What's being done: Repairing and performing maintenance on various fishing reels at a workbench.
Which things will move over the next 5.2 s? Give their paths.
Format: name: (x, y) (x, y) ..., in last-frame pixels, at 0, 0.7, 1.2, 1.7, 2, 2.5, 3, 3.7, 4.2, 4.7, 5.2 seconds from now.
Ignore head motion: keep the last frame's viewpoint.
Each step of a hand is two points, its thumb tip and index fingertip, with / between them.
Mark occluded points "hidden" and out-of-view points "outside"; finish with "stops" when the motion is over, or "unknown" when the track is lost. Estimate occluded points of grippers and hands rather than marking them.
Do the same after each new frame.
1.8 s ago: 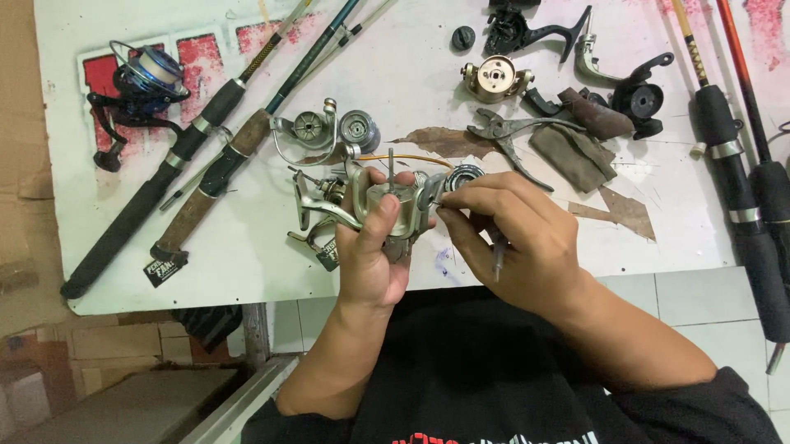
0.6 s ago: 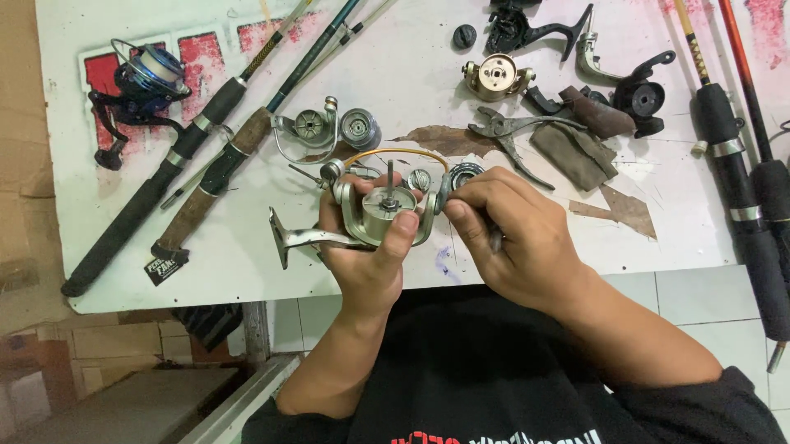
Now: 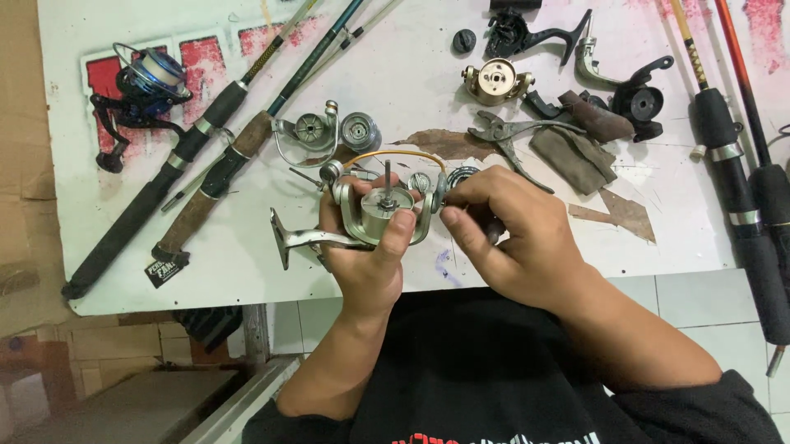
silver spinning reel with gold bail: (383, 211) (384, 213) (362, 204) (353, 205) (351, 205) (353, 206) stops
small clear-handled screwdriver: (494, 231) (494, 233) (497, 210) (491, 221) (473, 219) (473, 216) (475, 218) (485, 220) (479, 219) (478, 216) (485, 219)
left hand: (405, 221)/(368, 189) (408, 222)/(366, 193) (365, 201)/(356, 178) (362, 207)/(345, 178) (365, 210)/(342, 181) (374, 216)/(341, 183) (379, 216)/(341, 184) stops
right hand: (450, 215)/(451, 205) (452, 220)/(454, 205) (499, 212)/(480, 186) (495, 240)/(480, 210) (489, 236)/(474, 210) (494, 233)/(476, 206) (486, 233)/(487, 214) (484, 242)/(497, 206) (487, 234)/(495, 217) (497, 227)/(492, 206) (484, 245)/(491, 205)

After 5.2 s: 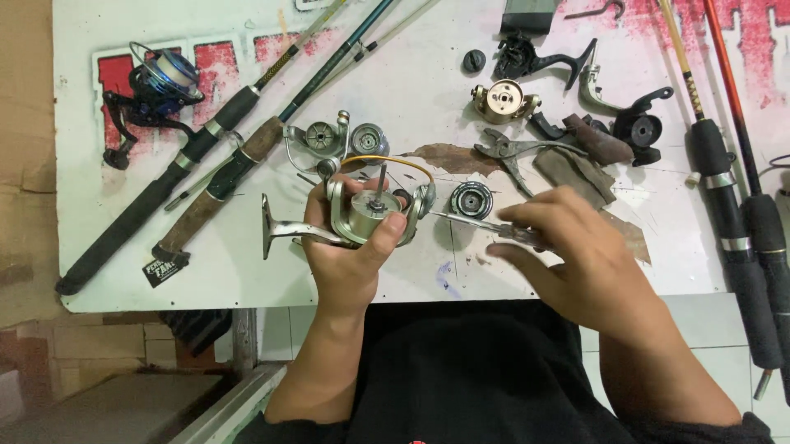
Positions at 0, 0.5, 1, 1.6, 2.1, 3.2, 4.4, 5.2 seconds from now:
silver spinning reel with gold bail: (372, 212) (369, 205) (370, 208) (372, 203) (370, 202) (374, 206) (402, 219) (407, 239)
small clear-handled screwdriver: (496, 228) (499, 222) (497, 220) (505, 217) (502, 221) (501, 229) (536, 197) (533, 186)
left hand: (394, 223)/(359, 190) (392, 216)/(355, 183) (393, 217)/(359, 183) (396, 205)/(354, 178) (402, 205)/(357, 177) (407, 214)/(361, 179) (436, 236)/(404, 182) (442, 276)/(412, 215)
right hand: (494, 254)/(503, 215) (508, 235)/(518, 216) (505, 236)/(516, 215) (507, 230)/(506, 208) (507, 230)/(513, 216) (499, 237)/(501, 223) (485, 223)/(495, 194) (499, 207)/(498, 174)

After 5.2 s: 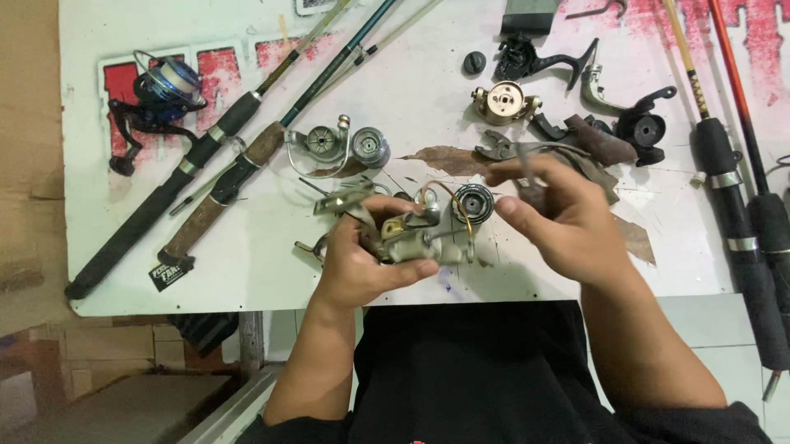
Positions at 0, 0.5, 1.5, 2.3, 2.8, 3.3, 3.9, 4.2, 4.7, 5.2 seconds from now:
silver spinning reel with gold bail: (405, 237) (401, 215) (408, 218) (429, 175) (437, 186) (468, 174) (462, 165) (428, 183) (423, 212) (423, 190)
small clear-handled screwdriver: (530, 183) (521, 207) (504, 194) (540, 153) (556, 144) (600, 158) (578, 181) (529, 192) (541, 160) (548, 173)
left hand: (439, 272)/(409, 213) (439, 236)/(398, 193) (420, 239)/(397, 189) (420, 192)/(402, 146) (396, 157)/(456, 141) (440, 208)/(435, 170) (481, 204)/(454, 131) (454, 210)/(426, 159) (437, 250)/(420, 183) (409, 211)/(400, 156)
right hand: (495, 204)/(495, 171) (484, 228)/(481, 214) (482, 213)/(472, 180) (495, 191)/(508, 139) (495, 173)/(500, 144) (524, 150)/(529, 158) (513, 178)/(521, 179) (480, 194)/(498, 193) (504, 165)/(501, 161) (500, 192)/(502, 166)

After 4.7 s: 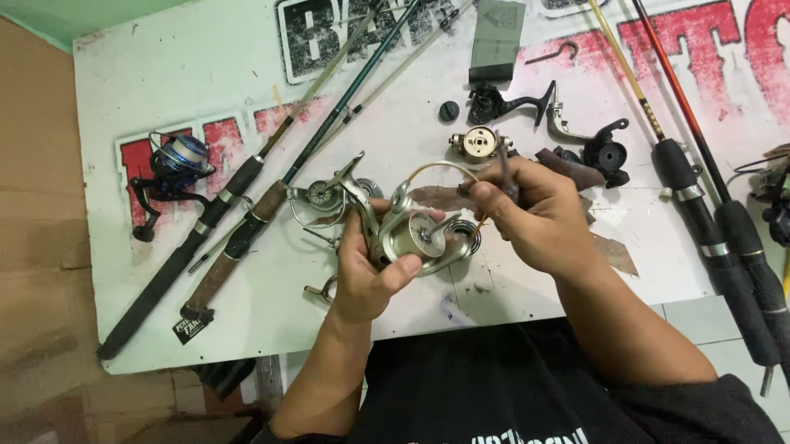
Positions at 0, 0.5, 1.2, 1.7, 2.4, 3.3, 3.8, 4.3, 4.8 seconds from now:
silver spinning reel with gold bail: (410, 234) (408, 215) (396, 214) (368, 191) (364, 199) (364, 203) (362, 202) (361, 201) (353, 201)
small clear-handled screwdriver: (507, 180) (516, 191) (505, 184) (478, 214) (471, 218) (468, 219) (467, 217) (466, 216) (482, 213)
left hand: (424, 267)/(405, 209) (398, 236)/(386, 188) (415, 246)/(378, 186) (342, 197)/(357, 170) (342, 198)/(352, 174) (367, 217)/(335, 184) (362, 215)/(337, 182) (364, 212)/(341, 181) (329, 202)/(338, 178)
right hand: (476, 187)/(474, 184) (476, 211)/(476, 189) (485, 204)/(490, 161) (475, 232)/(463, 196) (469, 227)/(458, 211) (482, 218)/(464, 223) (475, 216)/(463, 217) (468, 220)/(467, 210) (483, 231)/(479, 210)

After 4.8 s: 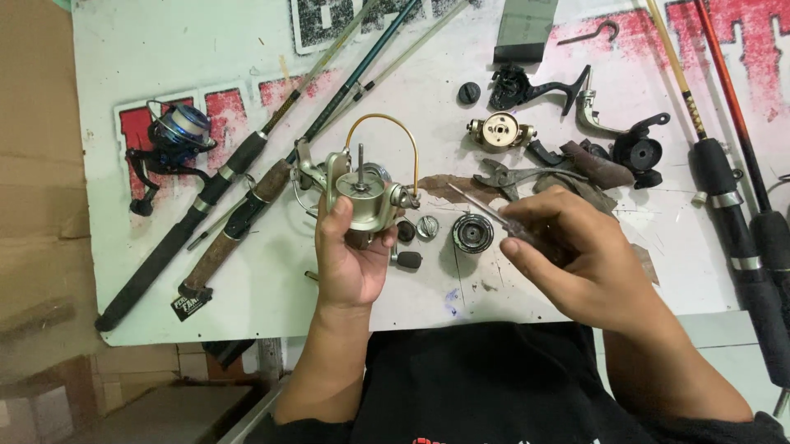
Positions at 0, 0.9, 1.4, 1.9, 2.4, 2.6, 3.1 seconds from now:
silver spinning reel with gold bail: (363, 197) (365, 201) (369, 208) (375, 213) (376, 215) (381, 216) (386, 217)
small clear-handled screwdriver: (506, 223) (480, 231) (485, 229) (485, 231) (475, 225) stops
left hand: (337, 198)/(348, 170) (354, 210)/(350, 168) (379, 227)/(338, 187) (380, 235)/(336, 195) (389, 238)/(341, 198) (394, 237)/(346, 196) (399, 238)/(352, 197)
right hand: (505, 243)/(503, 219) (484, 250)/(478, 226) (496, 232)/(483, 231) (499, 229)/(485, 228) (490, 229)/(476, 224) (487, 225)/(485, 220) (481, 225)/(477, 216)

